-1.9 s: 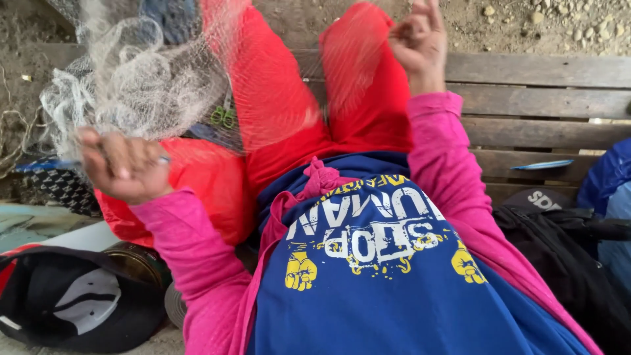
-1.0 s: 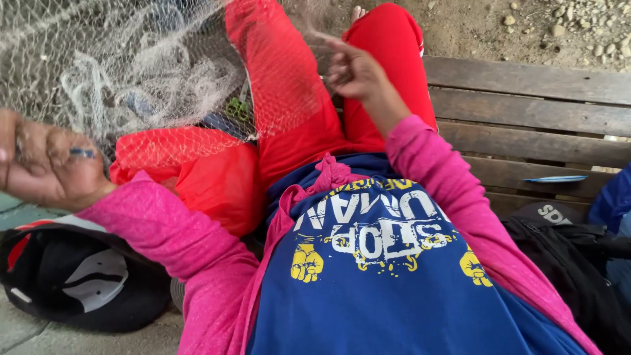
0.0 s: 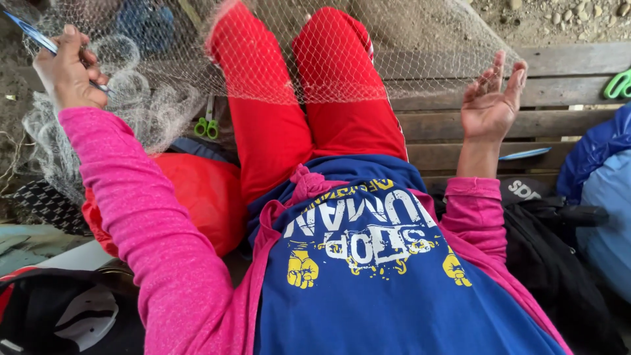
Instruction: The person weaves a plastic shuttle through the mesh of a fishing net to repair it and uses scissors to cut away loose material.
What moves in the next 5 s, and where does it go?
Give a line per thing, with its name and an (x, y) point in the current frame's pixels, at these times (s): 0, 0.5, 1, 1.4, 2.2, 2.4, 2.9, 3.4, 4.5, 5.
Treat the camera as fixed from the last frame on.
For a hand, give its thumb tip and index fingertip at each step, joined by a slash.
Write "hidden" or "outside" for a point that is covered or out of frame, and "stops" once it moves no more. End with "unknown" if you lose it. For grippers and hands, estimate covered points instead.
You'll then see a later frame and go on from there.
white fishing net: (296, 44) (329, 50) (340, 35) (339, 36) (301, 49) (300, 50) (291, 53) (279, 48) (270, 38) (298, 43)
blue plastic netting shuttle: (57, 49) (174, 41) (272, 78) (296, 101) (182, 121) (179, 121) (171, 114) (137, 120) (114, 106) (110, 95)
left hand: (70, 23)/(83, 42) (192, 26)/(188, 32) (291, 70)/(292, 66) (312, 82)/(311, 84) (175, 105)/(182, 114) (173, 106)/(180, 112) (166, 97)/(172, 107) (132, 108)/(138, 114) (112, 93)/(115, 94) (116, 83)/(114, 82)
right hand: (521, 72)/(518, 65) (453, 84)/(451, 82) (438, 87)/(433, 84) (441, 91)/(437, 87) (425, 96)/(420, 92) (437, 92)/(434, 88) (431, 89)/(395, 89) (440, 91)/(435, 88) (437, 68)/(437, 58) (472, 94)/(473, 88)

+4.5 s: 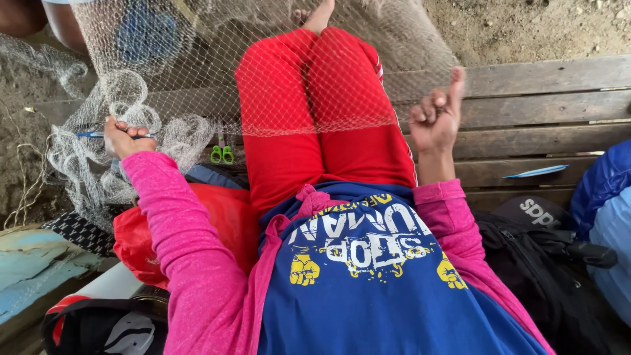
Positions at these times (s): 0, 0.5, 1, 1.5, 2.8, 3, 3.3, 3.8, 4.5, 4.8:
white fishing net: (271, 57) (302, 57) (332, 44) (332, 32) (282, 27) (291, 33) (322, 29) (346, 42) (353, 36) (346, 44)
blue plastic netting shuttle: (116, 135) (111, 126) (119, 112) (130, 112) (198, 160) (215, 158) (228, 140) (228, 133) (231, 139) (230, 140)
left hand: (113, 121)/(115, 124) (115, 112)/(113, 112) (118, 95)/(124, 104) (134, 97)/(139, 109) (199, 145)/(197, 143) (222, 144)/(220, 143) (243, 141)/(243, 137) (242, 140)/(242, 135) (244, 148)/(246, 144) (242, 146)/(244, 144)
right hand: (458, 83)/(459, 69) (498, 100)/(500, 94) (528, 112)/(507, 113) (527, 100)/(519, 96) (378, 54)/(369, 53) (386, 95)/(340, 98) (419, 97)/(413, 101) (410, 138)/(384, 127) (427, 72)/(423, 89) (442, 76)/(385, 72)

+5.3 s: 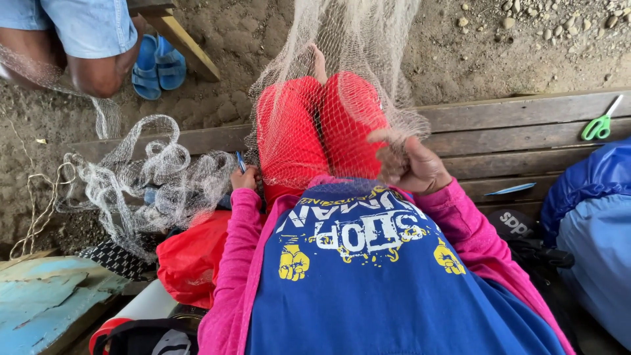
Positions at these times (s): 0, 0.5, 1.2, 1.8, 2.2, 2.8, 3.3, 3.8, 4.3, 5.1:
white fishing net: (343, 79) (363, 67) (367, 73) (378, 70) (380, 64) (369, 70) (355, 68) (358, 56) (377, 64) (379, 67)
blue plastic netting shuttle: (243, 167) (244, 166) (245, 163) (248, 156) (248, 139) (228, 148) hidden hidden hidden (263, 172)
green-handled scissors: (236, 184) (236, 184) (236, 184) (236, 184) (236, 184) (236, 184) (236, 184) (240, 171) (248, 171) (268, 171)
left hand: (254, 171)/(257, 169) (256, 171)/(258, 169) (258, 169)/(259, 168) (259, 161)/(261, 159) (262, 144)/(264, 141) (246, 146)/(240, 148) (253, 189)/(248, 183) (250, 185)/(246, 178) (254, 186)/(246, 175) (271, 180)/(265, 167)
right hand: (418, 138)/(370, 135) (441, 90)/(433, 89) (429, 101)/(433, 121) (447, 105)/(423, 104) (443, 114)/(423, 120) (416, 101)/(405, 105) (402, 83)/(373, 77) (406, 92)/(379, 92) (431, 90)/(401, 85) (445, 92)/(420, 103)

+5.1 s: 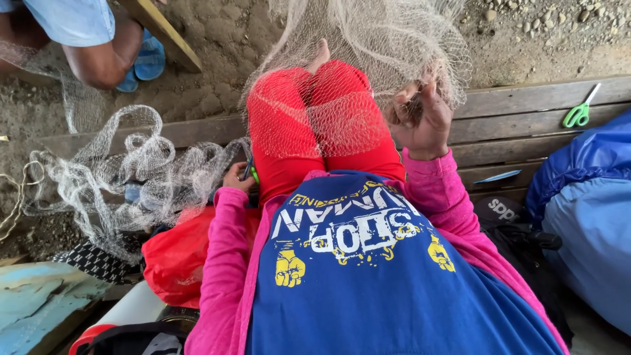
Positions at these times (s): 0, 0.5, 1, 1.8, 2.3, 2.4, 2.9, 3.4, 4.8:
white fishing net: (365, 59) (386, 30) (407, 6) outside outside outside outside outside outside
blue plastic netting shuttle: (246, 171) (237, 224) (283, 188) (456, 51) (479, 43) (477, 45) (463, 57) (432, 60) (439, 74)
green-handled scissors: (252, 170) (255, 239) (225, 222) outside outside outside outside outside outside
left hand: (255, 178)/(248, 165) (246, 241)/(251, 225) (193, 225)/(197, 196) (464, 49)/(488, 15) (482, 39)/(508, 2) (474, 34)/(505, 4) (462, 44)/(495, 14) (436, 56)/(458, 19) (440, 54)/(469, 20)
right hand: (431, 85)/(407, 96) (491, 52)/(485, 40) (530, 45)/(534, 14) (546, 57)/(545, 32) (565, 49)/(559, 20) (559, 52)/(556, 20) (565, 52)/(564, 36) (565, 49)/(564, 20) (525, 51)/(527, 42)

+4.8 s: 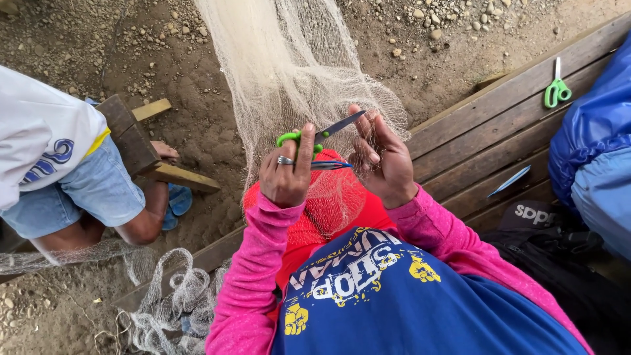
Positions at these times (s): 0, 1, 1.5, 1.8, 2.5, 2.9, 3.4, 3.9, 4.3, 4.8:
white fishing net: (296, 89) (309, 100) (315, 93) (317, 92) (293, 90) (287, 121) (237, 132) (219, 155) (240, 159) (245, 168)
blue plastic netting shuttle: (317, 166) (230, 252) (207, 275) (288, 211) (320, 180) (226, 253) (142, 241) (141, 240) (154, 232) (152, 240)
green-handled scissors: (319, 136) (207, 288) (134, 312) stops
left hand: (315, 149)/(312, 128) (238, 270)/(232, 267) (218, 272)/(215, 272) (313, 211)/(298, 187) (344, 187)/(339, 183) (246, 258)/(241, 255) (153, 241)/(152, 246) (146, 238)/(147, 242) (165, 228)/(165, 229) (164, 235)/(162, 234)
right hand: (378, 119)/(369, 117) (409, 104)/(404, 107) (427, 101)/(423, 102) (424, 114)/(420, 115) (364, 127)/(352, 118) (373, 115)/(364, 114) (377, 139)/(371, 144) (378, 149)/(371, 153) (379, 158)/(371, 163) (377, 144)/(369, 150)

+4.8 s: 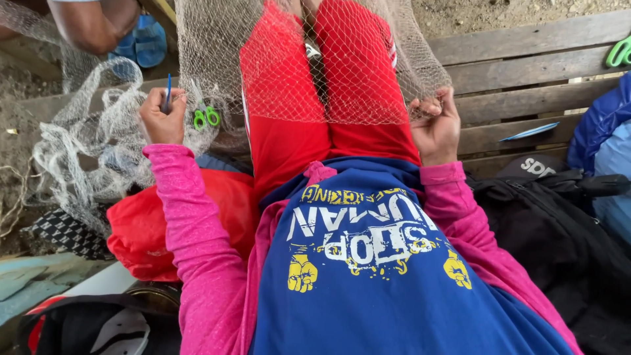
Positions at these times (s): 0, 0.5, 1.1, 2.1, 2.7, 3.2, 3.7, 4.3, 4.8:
white fishing net: (306, 57) (296, 82) (296, 68) (305, 70) (327, 66) (329, 63) (322, 62) (312, 59) (277, 66)
blue plastic netting shuttle: (168, 98) (177, 94) (142, 90) (140, 61) (166, 61) (156, 61) (145, 68) (233, 86) (214, 129)
left hand: (181, 99)/(181, 95) (190, 97)/(191, 94) (154, 93)/(155, 92) (153, 64)/(154, 65) (181, 64)/(182, 64) (172, 66)/(172, 65) (162, 71)/(161, 70) (249, 67)/(252, 85) (247, 126)/(245, 119)
right hand: (450, 90)/(442, 92) (426, 103)/(369, 109) (434, 78)/(430, 79) (422, 77)/(413, 78) (454, 78)/(448, 76) (470, 80)/(464, 79) (465, 82)/(460, 79) (372, 66)/(367, 66) (350, 53)/(324, 43)

